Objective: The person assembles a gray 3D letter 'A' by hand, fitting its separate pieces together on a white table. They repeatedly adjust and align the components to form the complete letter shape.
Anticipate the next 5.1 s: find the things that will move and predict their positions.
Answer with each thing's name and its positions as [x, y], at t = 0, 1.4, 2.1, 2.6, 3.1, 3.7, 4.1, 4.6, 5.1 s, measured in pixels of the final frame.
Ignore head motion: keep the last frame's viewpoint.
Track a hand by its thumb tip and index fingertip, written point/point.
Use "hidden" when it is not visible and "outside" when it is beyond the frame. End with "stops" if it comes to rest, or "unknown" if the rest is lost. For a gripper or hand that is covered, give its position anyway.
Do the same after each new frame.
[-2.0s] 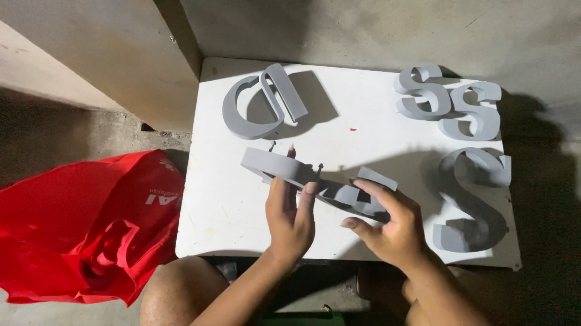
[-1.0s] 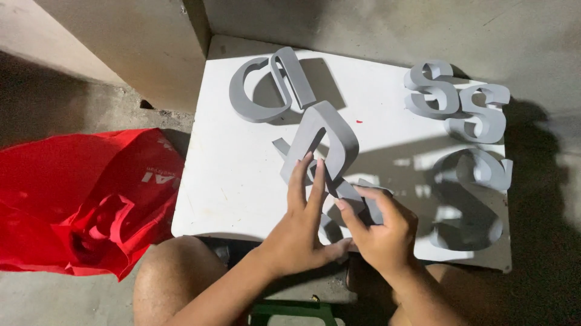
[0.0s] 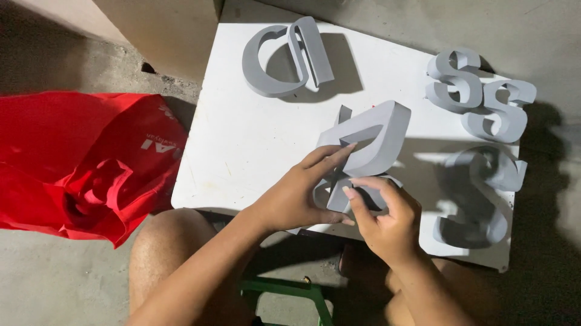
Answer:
gray 3D script letter A: [354, 161] [344, 156] [343, 158] [341, 159] [345, 162] [337, 156] stops
small gray folded sandpaper: [374, 194] [353, 189] [351, 189] [323, 212] [337, 204] [347, 197] [346, 193] [342, 201] [346, 186]
left hand: [347, 223]/[355, 145] [324, 180]/[337, 158] [321, 178]/[343, 154] [319, 176]/[332, 165] [324, 177]/[337, 164] [321, 221]/[339, 143] [316, 217]/[337, 148] stops
right hand: [349, 187]/[354, 181] [344, 193]/[333, 175] [343, 185]/[330, 175] [325, 215]/[313, 197] [338, 206]/[329, 188] [346, 195]/[341, 181] [340, 195]/[330, 178] [337, 202]/[329, 184] [339, 182]/[329, 173]

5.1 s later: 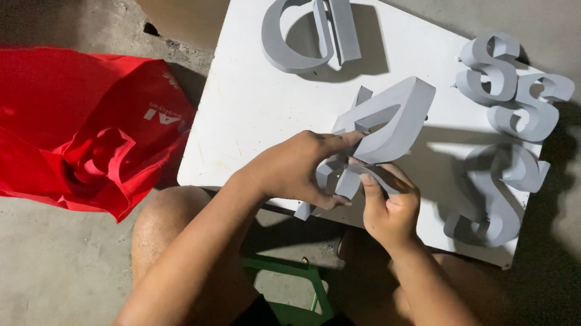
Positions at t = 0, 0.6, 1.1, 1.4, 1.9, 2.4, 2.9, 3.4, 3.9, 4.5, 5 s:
gray 3D script letter A: [369, 143] [371, 147] [369, 145] [368, 144] [371, 147] [366, 140] [367, 142] [365, 145] [361, 145] [359, 142] [355, 139]
small gray folded sandpaper: [373, 178] [385, 185] [373, 183] [384, 180] [376, 179] [362, 174] [366, 175] [364, 178] [360, 176] [375, 184] [361, 175]
left hand: [339, 207]/[364, 133] [348, 206]/[362, 140] [345, 203]/[359, 136] [344, 203]/[355, 139] [345, 206]/[360, 146] [336, 202]/[350, 143] [340, 200]/[355, 137] [340, 204]/[358, 134] [334, 202]/[354, 128] [333, 202]/[354, 127] [328, 196]/[354, 124]
right hand: [367, 174]/[354, 162] [374, 174]/[365, 173] [361, 181]/[351, 172] [373, 178]/[360, 167] [362, 176]/[351, 168] [369, 178]/[344, 159] [370, 180]/[346, 162] [363, 185]/[341, 171] [360, 180]/[337, 159] [371, 187]/[352, 169] [358, 181]/[336, 170]

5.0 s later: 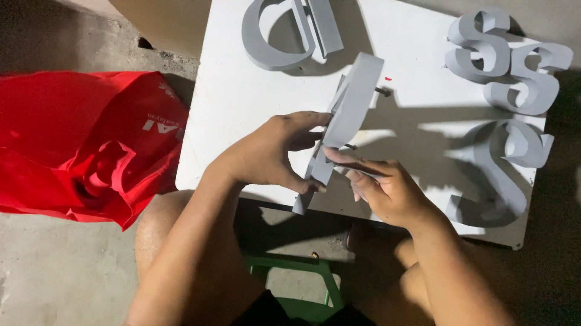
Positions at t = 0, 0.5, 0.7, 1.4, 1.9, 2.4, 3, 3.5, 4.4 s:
gray 3D script letter A: [340, 129] [328, 126] [340, 127] [350, 131] [354, 132] stops
small gray folded sandpaper: [349, 165] [329, 159] [328, 155] [346, 162] [344, 160] [350, 171] [356, 166] [351, 171] [355, 175]
left hand: [316, 189]/[338, 113] [311, 192]/[336, 115] [314, 189]/[335, 118] [325, 195]/[346, 120] [327, 193]/[345, 121] [327, 193]/[345, 122] [329, 192]/[347, 124] [326, 193]/[345, 123] [336, 196]/[346, 124]
right hand: [346, 171]/[323, 161] [338, 162]/[317, 148] [337, 159]/[319, 148] [348, 160]/[330, 159] [356, 164]/[337, 156] [349, 174]/[336, 164] [354, 161]/[344, 154] [350, 173]/[338, 161] [348, 177]/[345, 158]

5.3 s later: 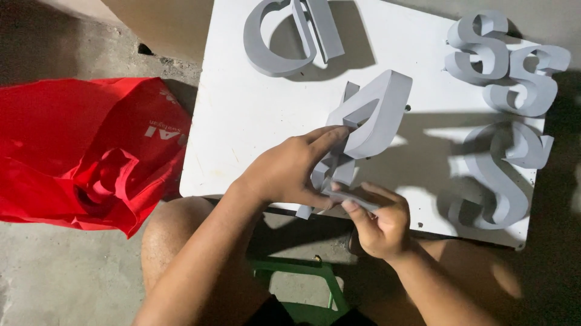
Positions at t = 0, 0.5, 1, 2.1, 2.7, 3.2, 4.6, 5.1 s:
small gray folded sandpaper: [352, 199] [360, 188] [359, 174] [385, 190] [368, 190] [358, 195] [357, 180] [359, 191]
left hand: [338, 202]/[346, 129] [331, 199]/[349, 130] [331, 178]/[349, 137] [332, 171]/[344, 139] [331, 166]/[352, 138] stops
right hand: [348, 180]/[344, 185] [349, 181]/[345, 178] [350, 169]/[345, 162] [391, 187]/[401, 183] [355, 183]/[379, 169] [349, 191]/[368, 170] [346, 165]/[374, 118] [345, 186]/[372, 135]

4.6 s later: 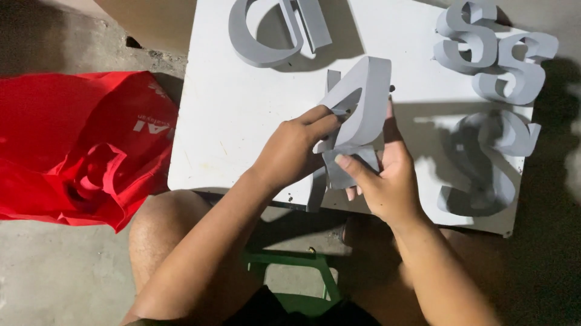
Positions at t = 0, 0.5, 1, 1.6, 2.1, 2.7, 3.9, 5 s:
small gray folded sandpaper: [350, 167] [352, 178] [354, 180] [353, 165] [417, 169] [356, 166] [348, 154] [349, 153]
left hand: [325, 153]/[341, 131] [326, 152]/[341, 126] [327, 151]/[342, 126] [325, 150]/[339, 128] [323, 152]/[341, 119] [326, 150]/[341, 125] [325, 155]/[340, 127] [326, 153]/[344, 125]
right hand: [339, 152]/[367, 104] [338, 173]/[364, 122] [341, 172]/[367, 126] [342, 150]/[373, 107] [412, 158]/[419, 156] [343, 150]/[380, 126] [342, 156]/[340, 157] [348, 162]/[339, 155]

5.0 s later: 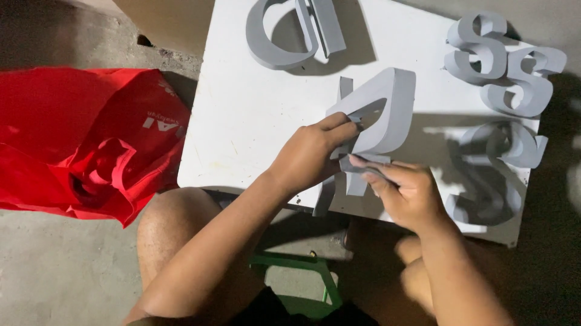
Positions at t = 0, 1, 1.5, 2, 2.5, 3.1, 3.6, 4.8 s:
gray 3D script letter A: [368, 136] [360, 137] [366, 138] [377, 131] [396, 142] [407, 139] [386, 132] [365, 168]
small gray folded sandpaper: [364, 164] [438, 136] [403, 152] [421, 145] [448, 131] [429, 148] [413, 147] [428, 139]
left hand: [339, 162]/[359, 135] [339, 167]/[358, 131] [341, 171]/[362, 138] [355, 163]/[343, 136] [368, 179]/[359, 155] [381, 230]/[389, 157] [342, 170]/[354, 132] [364, 214]/[350, 180]
right hand: [363, 173]/[353, 165] [428, 155]/[435, 131] [357, 163]/[378, 138] [384, 143]/[401, 124] [434, 122]/[434, 120] [453, 110]/[437, 111] [424, 133]/[416, 132] [401, 146]/[410, 130]

